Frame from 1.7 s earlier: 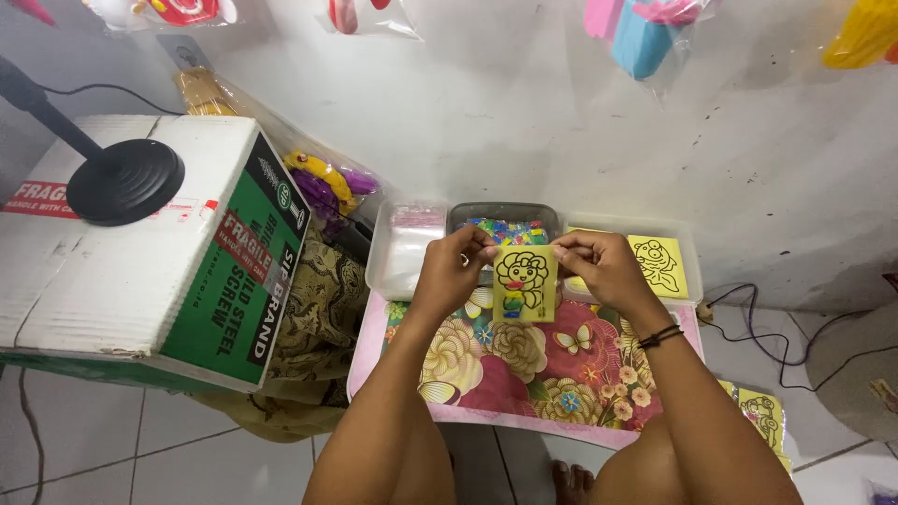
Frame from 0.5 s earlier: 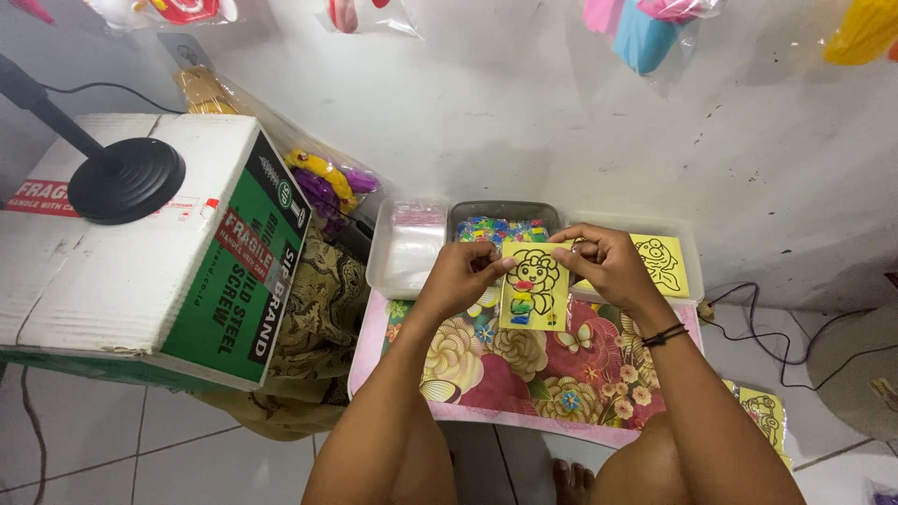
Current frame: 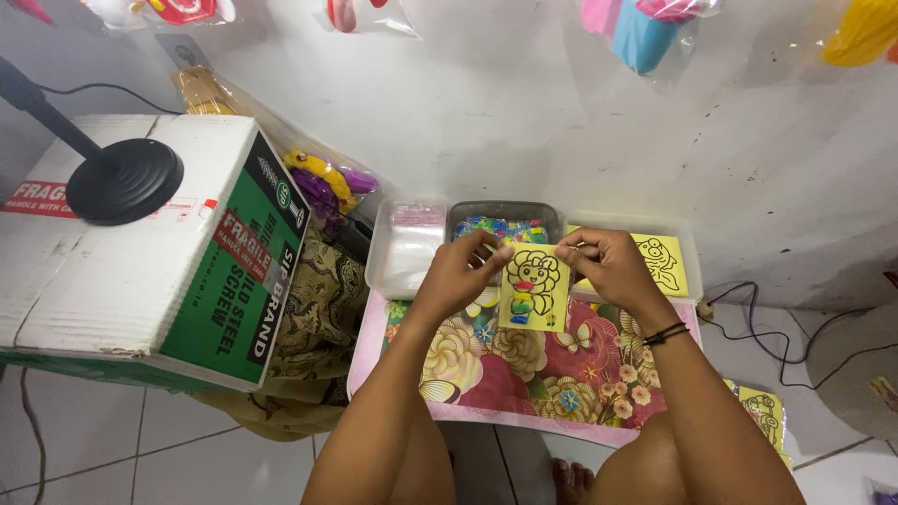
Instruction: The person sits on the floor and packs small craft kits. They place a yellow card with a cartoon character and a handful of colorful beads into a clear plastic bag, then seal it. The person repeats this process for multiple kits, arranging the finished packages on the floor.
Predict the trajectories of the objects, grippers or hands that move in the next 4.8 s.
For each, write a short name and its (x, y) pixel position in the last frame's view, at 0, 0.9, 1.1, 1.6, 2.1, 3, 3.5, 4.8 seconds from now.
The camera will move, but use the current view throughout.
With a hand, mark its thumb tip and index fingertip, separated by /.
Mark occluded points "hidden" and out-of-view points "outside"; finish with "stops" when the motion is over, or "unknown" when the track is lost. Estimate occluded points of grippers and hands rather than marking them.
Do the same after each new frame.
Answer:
bagged yellow flower card with beads: (533, 288) (525, 295) (525, 296) (526, 297) (525, 292) (530, 308) (529, 308) (529, 280)
left hand: (510, 252)/(499, 251) (498, 254)/(496, 268) (498, 255)/(494, 269) (496, 254)/(491, 268) (496, 249)/(492, 264) (515, 261)/(508, 257) (517, 273)/(508, 283) (495, 260)/(495, 268)
right hand: (564, 252)/(558, 253) (557, 260)/(558, 273) (555, 262)/(561, 279) (553, 262)/(563, 284) (566, 243)/(567, 274) (541, 274)/(536, 285) (543, 269)/(542, 282) (557, 259)/(563, 260)

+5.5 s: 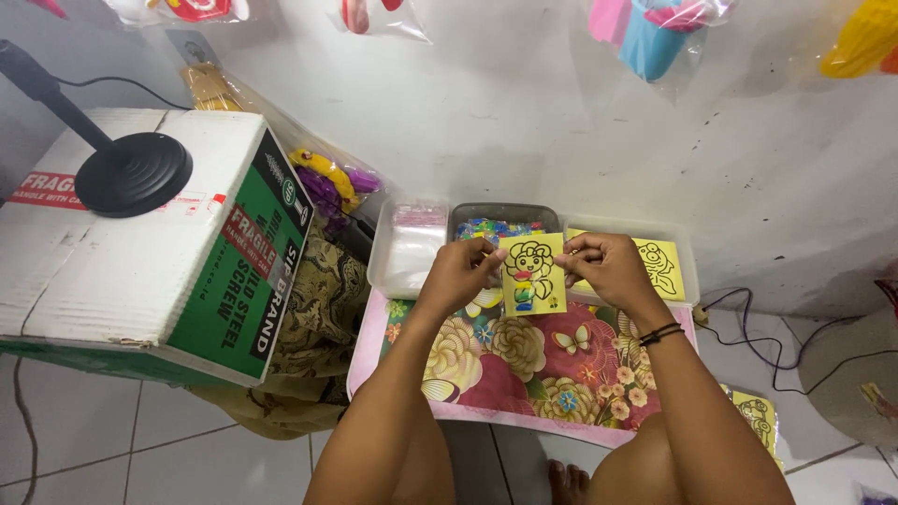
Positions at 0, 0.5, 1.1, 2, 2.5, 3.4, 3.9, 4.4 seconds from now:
bagged yellow flower card with beads: (533, 275) (531, 271) (528, 270) (520, 271) (519, 271) (528, 269) (569, 245) (724, 294)
left hand: (501, 255)/(499, 260) (498, 264)/(498, 260) (521, 270)/(481, 198) (531, 271)/(495, 187) (528, 274)/(496, 195) (500, 246)/(481, 203) (504, 250)/(497, 215) (519, 275)/(521, 249)
right hand: (564, 260)/(564, 254) (561, 257)/(565, 253) (558, 255)/(561, 254) (550, 260)/(552, 258) (549, 261)/(553, 258) (559, 255)/(562, 252) (601, 234)/(603, 230) (770, 286)/(763, 289)

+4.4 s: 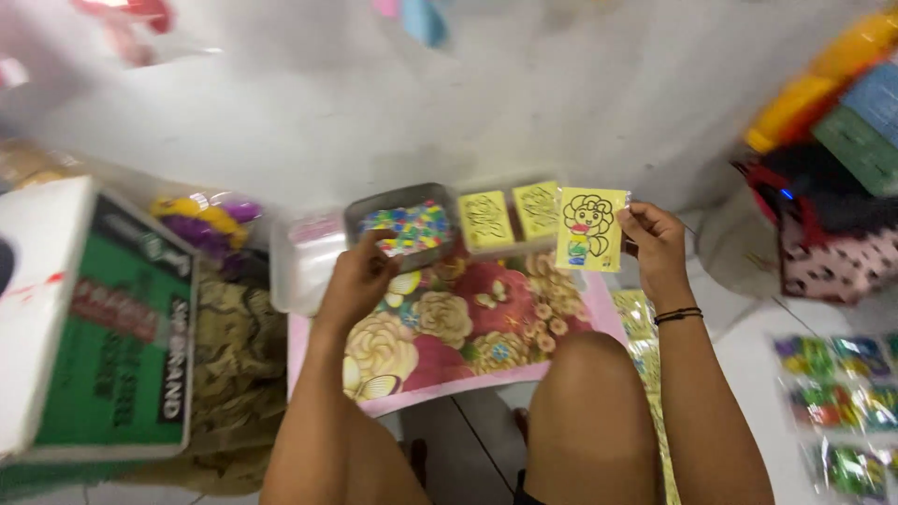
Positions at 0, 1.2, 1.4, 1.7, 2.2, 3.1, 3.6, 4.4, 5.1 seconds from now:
bagged yellow flower card with beads: (591, 229) (723, 407) (708, 421) (696, 422) (693, 425) (692, 416) (691, 414) (700, 421) (698, 422)
left hand: (399, 264)/(395, 240) (410, 285)/(412, 267) (408, 284)/(407, 271) (400, 287)/(398, 277) stops
right hand: (623, 211)/(619, 214) (759, 417)/(755, 403) (740, 433)/(736, 420) (725, 437)/(728, 424) (709, 431)/(724, 418) (675, 419)/(680, 400) (673, 422)/(686, 398) (653, 428)/(683, 412) (658, 431)/(683, 414)

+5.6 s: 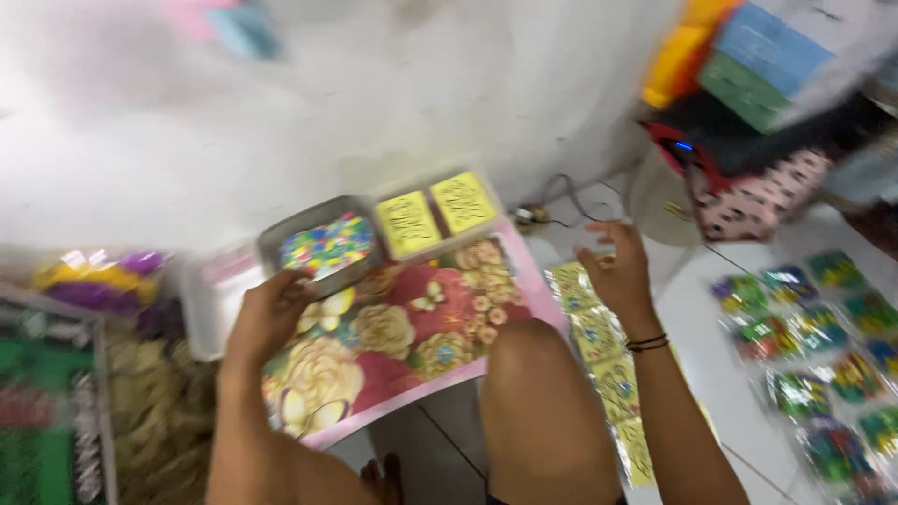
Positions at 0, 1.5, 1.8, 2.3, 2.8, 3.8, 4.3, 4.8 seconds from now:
clear plastic bag: (236, 292) (236, 292) (200, 316) (233, 281) (268, 268) (260, 279) (249, 272) (252, 278)
left hand: (310, 303)/(311, 278) (266, 312)/(263, 308) (229, 305)/(226, 300) (259, 298)/(260, 290) (285, 280)/(250, 248) (265, 282)/(264, 288) (234, 276)/(232, 279) (250, 276)/(262, 278)
right hand: (578, 250)/(587, 227) (362, 348)/(378, 330) (339, 350)/(370, 334) (272, 249)/(289, 258) (309, 234)/(308, 230) (313, 222)/(322, 209) (308, 241)/(311, 237) (307, 236)/(310, 230)

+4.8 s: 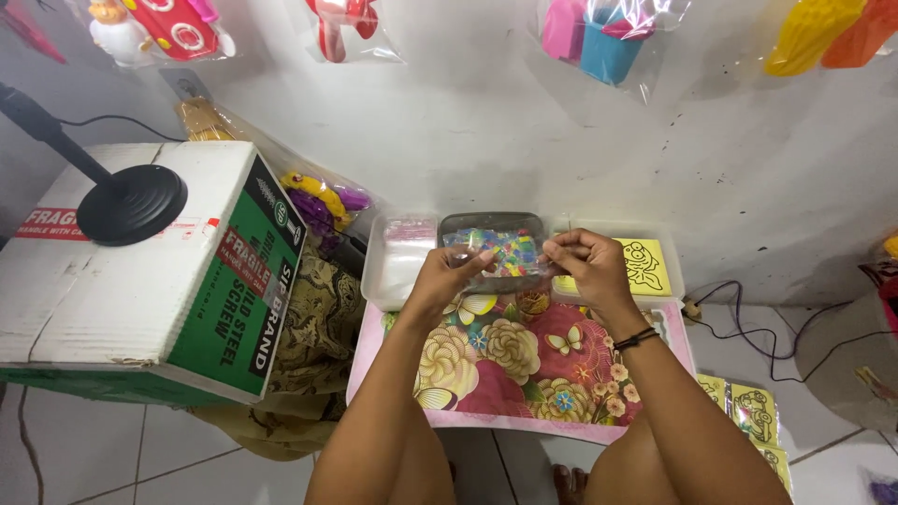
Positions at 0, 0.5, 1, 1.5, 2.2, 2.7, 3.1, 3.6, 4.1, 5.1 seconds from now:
clear plastic bag: (505, 258) (506, 252) (504, 259) (504, 253) (509, 277) (507, 266) (507, 261) (504, 259) (495, 255) (504, 253)
left hand: (490, 254)/(491, 259) (485, 250)/(483, 261) (495, 257)/(495, 265) (484, 257)/(482, 261) (496, 271)/(499, 273) (486, 256)/(497, 271) (485, 252)/(495, 272) (484, 250)/(495, 269) (478, 249)/(487, 265) (472, 240)/(484, 259)
right hand: (547, 245)/(549, 242) (568, 229)/(561, 240) (567, 230)/(545, 240) (573, 232)/(564, 246) (547, 257)/(520, 240) (555, 251)/(533, 284) (557, 247)/(529, 263) (560, 245)/(533, 260) (614, 215)/(590, 258) (619, 281)/(630, 280)

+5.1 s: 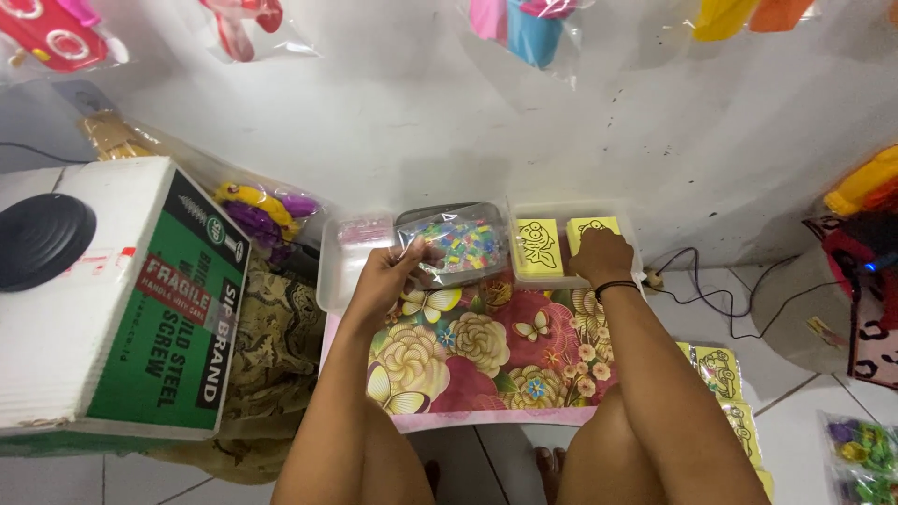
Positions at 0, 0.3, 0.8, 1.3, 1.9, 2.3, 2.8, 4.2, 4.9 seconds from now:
clear plastic bag: (457, 244) (456, 243) (458, 243) (454, 240) (447, 242) (445, 242) (443, 244) (444, 244) (428, 248)
yellow fish card: (593, 234) (593, 234) (596, 236) (582, 227) (500, 221) (526, 204) (516, 213) (487, 223) (451, 233)
left hand: (421, 236)/(437, 253) (420, 237)/(435, 254) (421, 237)/(437, 254) (421, 236)/(436, 252) (416, 235)/(429, 250) (416, 233)/(427, 252) (414, 232)/(427, 247) (422, 237)/(435, 242) (439, 255)/(441, 243)
right hand: (578, 258)/(589, 256) (581, 258)/(586, 259) (584, 251)/(586, 255) (589, 211)/(575, 209) (549, 226)/(569, 180) (568, 213)/(572, 203) (564, 220)/(564, 211) (546, 225)/(542, 214) (525, 228)/(527, 196)

